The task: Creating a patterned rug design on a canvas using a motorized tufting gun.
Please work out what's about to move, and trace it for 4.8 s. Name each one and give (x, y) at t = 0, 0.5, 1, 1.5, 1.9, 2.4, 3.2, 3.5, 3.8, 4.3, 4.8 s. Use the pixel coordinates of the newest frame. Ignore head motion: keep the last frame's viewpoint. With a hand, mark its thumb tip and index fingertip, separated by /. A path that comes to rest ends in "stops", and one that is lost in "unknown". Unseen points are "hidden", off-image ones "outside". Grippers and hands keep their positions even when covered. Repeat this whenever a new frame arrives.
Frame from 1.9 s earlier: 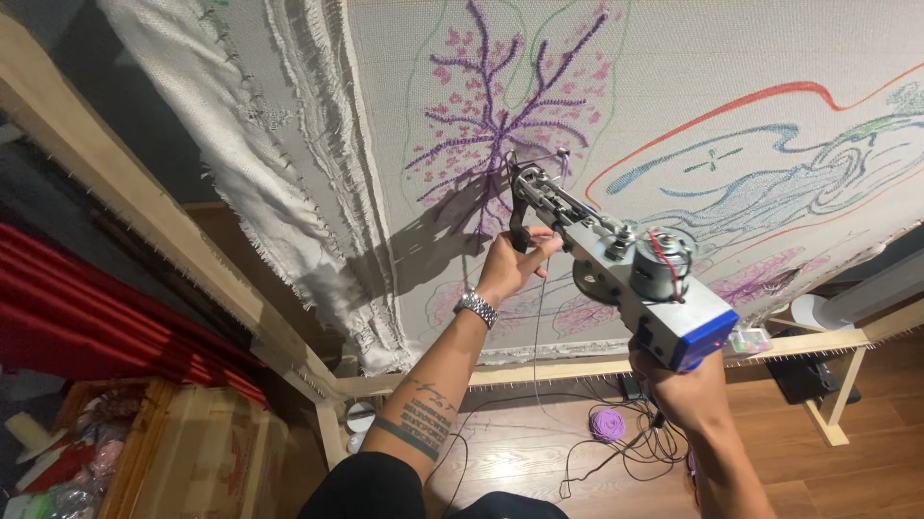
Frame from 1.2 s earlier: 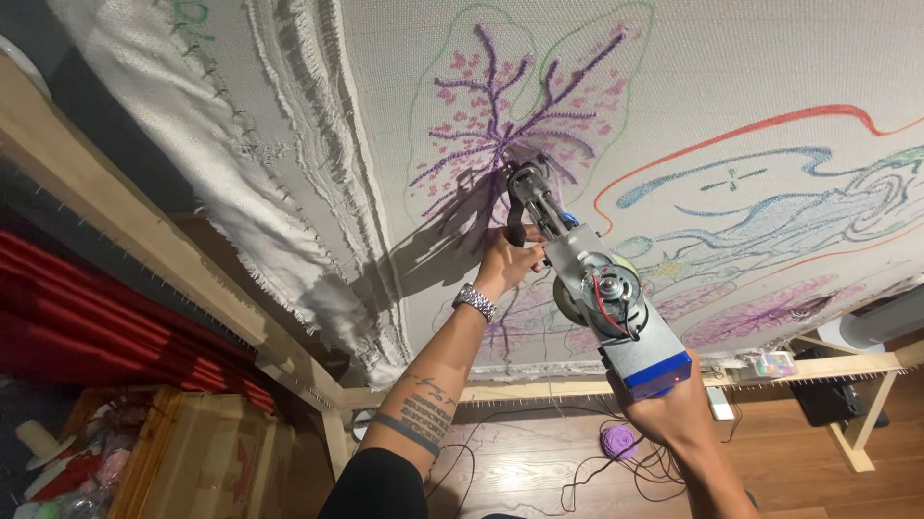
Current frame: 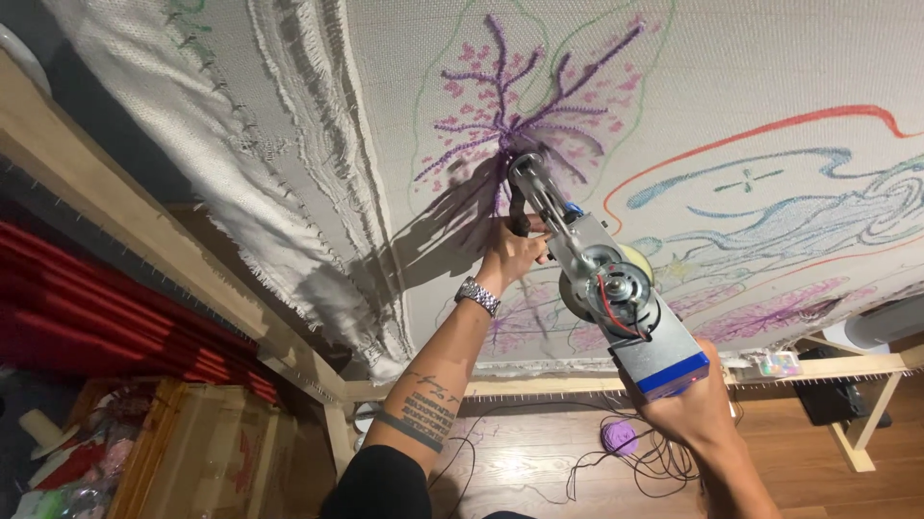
silver and blue tufting gun: (606, 283) (614, 280) (690, 312) (774, 368) (810, 384) (857, 380) (859, 400) (854, 407) (783, 396) (735, 383) (758, 384)
left hand: (546, 243)/(548, 232) (553, 233)/(544, 222) (599, 279)/(593, 257) (635, 309)/(643, 294) (642, 304)/(651, 285) (658, 300)/(670, 271) (529, 198)/(507, 186) (543, 175)/(508, 187) (596, 336)/(593, 306) (614, 375)/(622, 359) (625, 396)/(627, 390)
right hand: (627, 366)/(637, 369) (604, 373)/(635, 347) (696, 432)/(707, 385) (778, 503)/(795, 424) outside/(808, 443) outside/(809, 440) outside/(857, 467) outside/(848, 478) outside/(804, 472) (803, 505)/(765, 439) (834, 506)/(776, 441)

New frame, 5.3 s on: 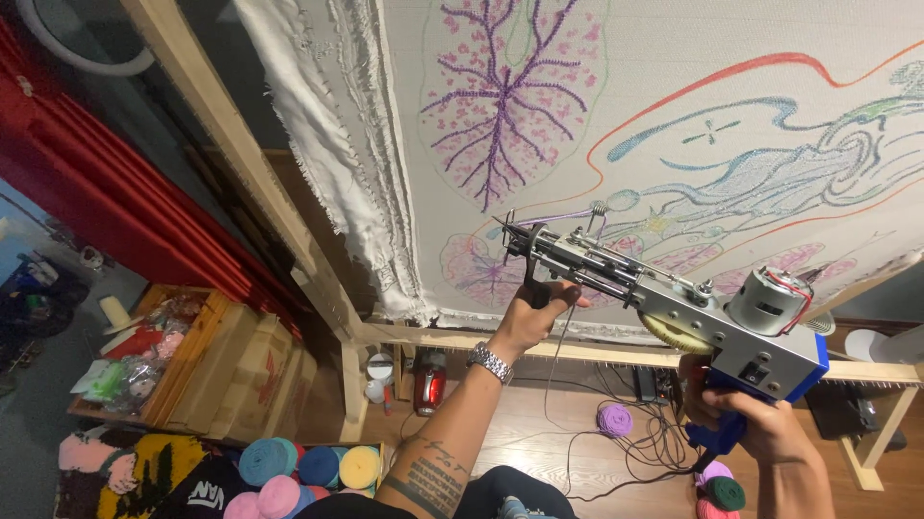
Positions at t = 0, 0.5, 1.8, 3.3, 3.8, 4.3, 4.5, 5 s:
silver and blue tufting gun: (679, 310) (694, 312) (707, 311) (668, 323) (671, 331) (618, 323) (606, 317) (568, 304)
left hand: (575, 294)/(587, 302) (588, 307)/(596, 302) (606, 310)/(603, 300) (568, 304)/(578, 317) (564, 308)/(571, 318) (542, 298)/(541, 296) (524, 286)/(525, 285) (501, 266)/(495, 282)
right hand: (717, 400)/(716, 393) (732, 404)/(727, 387) (750, 401)/(725, 369) (709, 394)/(723, 355) (707, 405)/(708, 384) (639, 408)/(639, 402) (608, 400)/(610, 390) (560, 373)/(565, 356)

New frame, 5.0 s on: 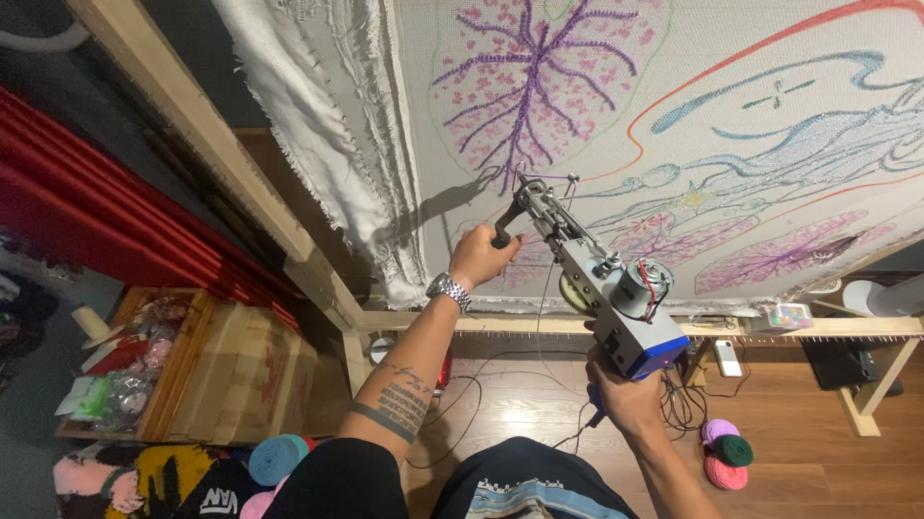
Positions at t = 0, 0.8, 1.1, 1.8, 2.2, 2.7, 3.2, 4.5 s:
silver and blue tufting gun: (598, 281) (592, 281) (588, 289) (575, 276) (547, 261) (534, 251) (538, 248) (547, 236)
left hand: (520, 244)/(514, 262) (522, 235)/(507, 257) (521, 238)/(506, 258) (512, 228)/(503, 248) (490, 198)/(466, 200) (482, 188)/(459, 174) (482, 181)/(461, 171) (485, 162)/(462, 158)
right hand: (594, 356)/(597, 338) (579, 353)/(582, 325) (574, 362)/(581, 333) (560, 347)/(568, 327) (528, 330)/(539, 309) (520, 323)/(526, 298) (522, 321)/(532, 296) (529, 312)/(536, 299)

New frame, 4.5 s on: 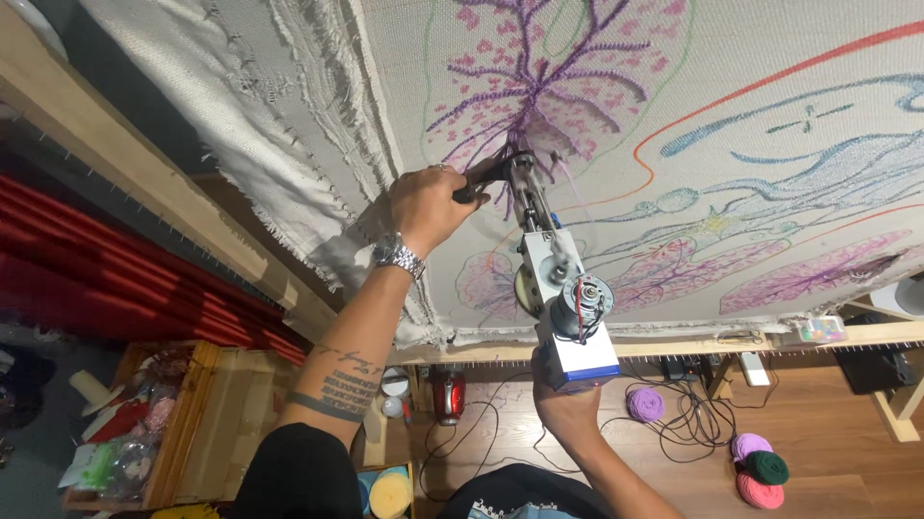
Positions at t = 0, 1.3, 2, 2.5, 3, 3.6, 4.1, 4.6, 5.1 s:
silver and blue tufting gun: (554, 274) (691, 327) (711, 345) (712, 347) (718, 352) (719, 358) (716, 358) (721, 352) (683, 351)
left hand: (486, 197)/(461, 193) (533, 184)/(527, 155) (519, 189)/(514, 194) (525, 212)/(507, 223) (520, 274)/(522, 267) (547, 220)/(552, 226) (576, 278)/(571, 269) (611, 334)/(616, 322) (563, 348)/(553, 341)
right hand: (539, 356)/(546, 341) (682, 427)/(690, 404) (698, 446)/(707, 423) (699, 452)/(710, 426) (705, 457)/(724, 424) (706, 469)/(721, 436) (714, 467)/(724, 431) (765, 455)/(753, 425) (748, 437)/(742, 402)

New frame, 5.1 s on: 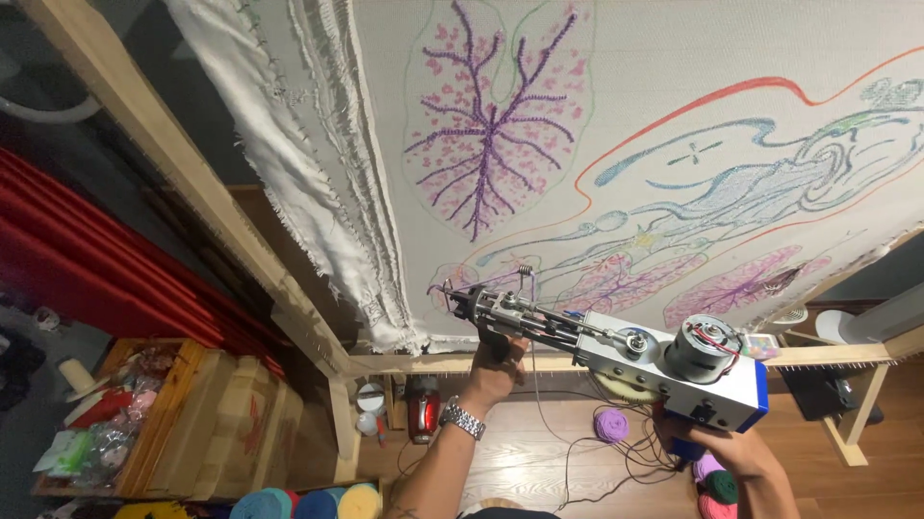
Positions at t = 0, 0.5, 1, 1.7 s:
silver and blue tufting gun: (630, 355) (624, 347) (630, 341) (676, 390)
left hand: (522, 350)/(513, 344) (533, 343)/(548, 348) (537, 335)/(550, 336) (574, 355)/(585, 354)
right hand: (692, 436)/(688, 405) (669, 416)/(662, 404) (685, 417)/(670, 385) (612, 322)/(594, 310)

